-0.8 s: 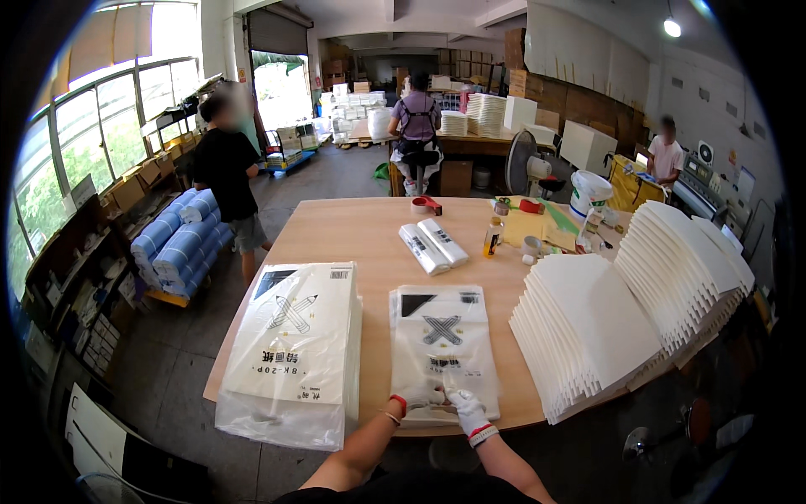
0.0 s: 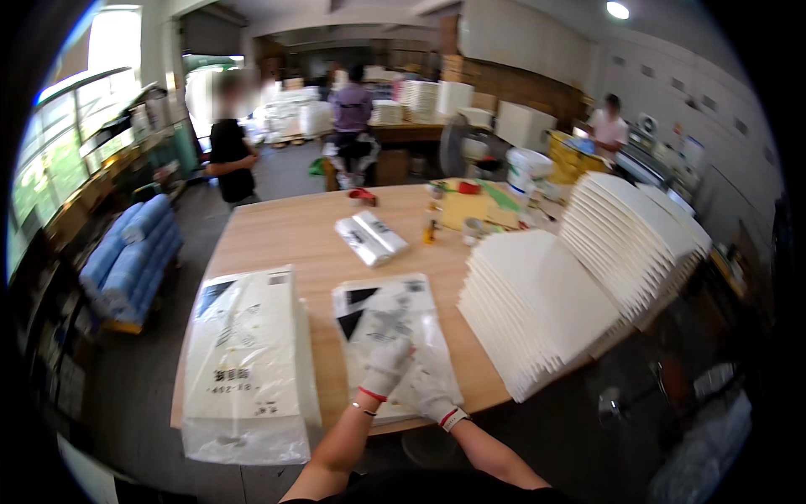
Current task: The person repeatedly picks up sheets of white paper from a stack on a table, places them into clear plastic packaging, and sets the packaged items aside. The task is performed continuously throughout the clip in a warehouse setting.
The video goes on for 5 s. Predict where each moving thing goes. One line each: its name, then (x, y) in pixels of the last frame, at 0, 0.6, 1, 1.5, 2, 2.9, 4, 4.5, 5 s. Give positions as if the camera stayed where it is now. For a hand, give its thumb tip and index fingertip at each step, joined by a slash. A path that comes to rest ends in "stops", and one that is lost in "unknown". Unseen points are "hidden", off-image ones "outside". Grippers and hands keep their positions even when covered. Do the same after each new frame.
clear printed plastic bag: (394, 346) (397, 357) (395, 354) (395, 354) (383, 351) (392, 355) (354, 377) (240, 362) (242, 362)
bundle of white paper sheets: (549, 287) (544, 284) (552, 284) (526, 362) (449, 406) (401, 406) (354, 373) (240, 353) (243, 352)
left hand: (412, 353)/(408, 348) (456, 402)/(457, 394) (503, 415)/(506, 408) (476, 441)/(478, 397) (425, 374)/(418, 353) (359, 405)/(355, 395) (337, 453)/(332, 456) (211, 450)/(213, 446) (401, 413)/(403, 407)
right hand: (408, 387)/(409, 376) (560, 347)/(568, 320) (566, 348)/(564, 343) (546, 401)/(531, 395) (481, 440)/(483, 429) (450, 412)/(463, 386) (409, 424)/(396, 414) (323, 436)/(315, 436) (444, 431)/(436, 431)

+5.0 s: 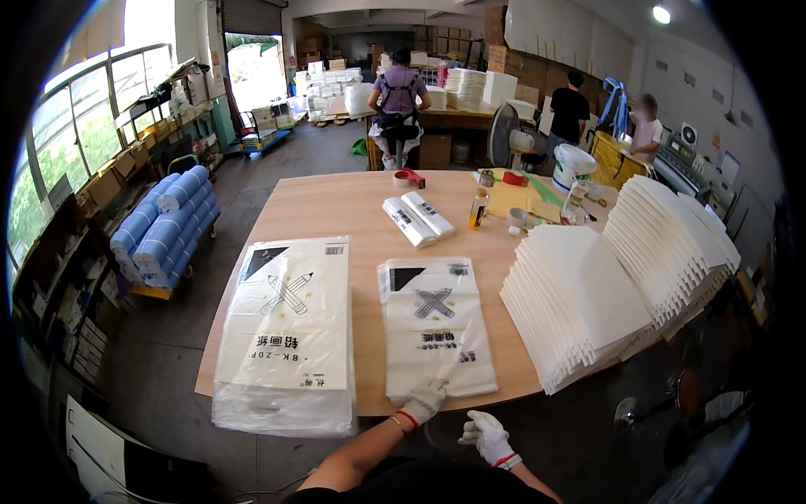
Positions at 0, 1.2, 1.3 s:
clear printed plastic bag: (437, 328) (445, 313) (460, 314)
left hand: (438, 394)/(441, 387) (454, 339)/(449, 335) (453, 341)/(449, 335)
right hand: (478, 416)/(470, 415) (440, 364)/(453, 343) (441, 370)/(453, 350)

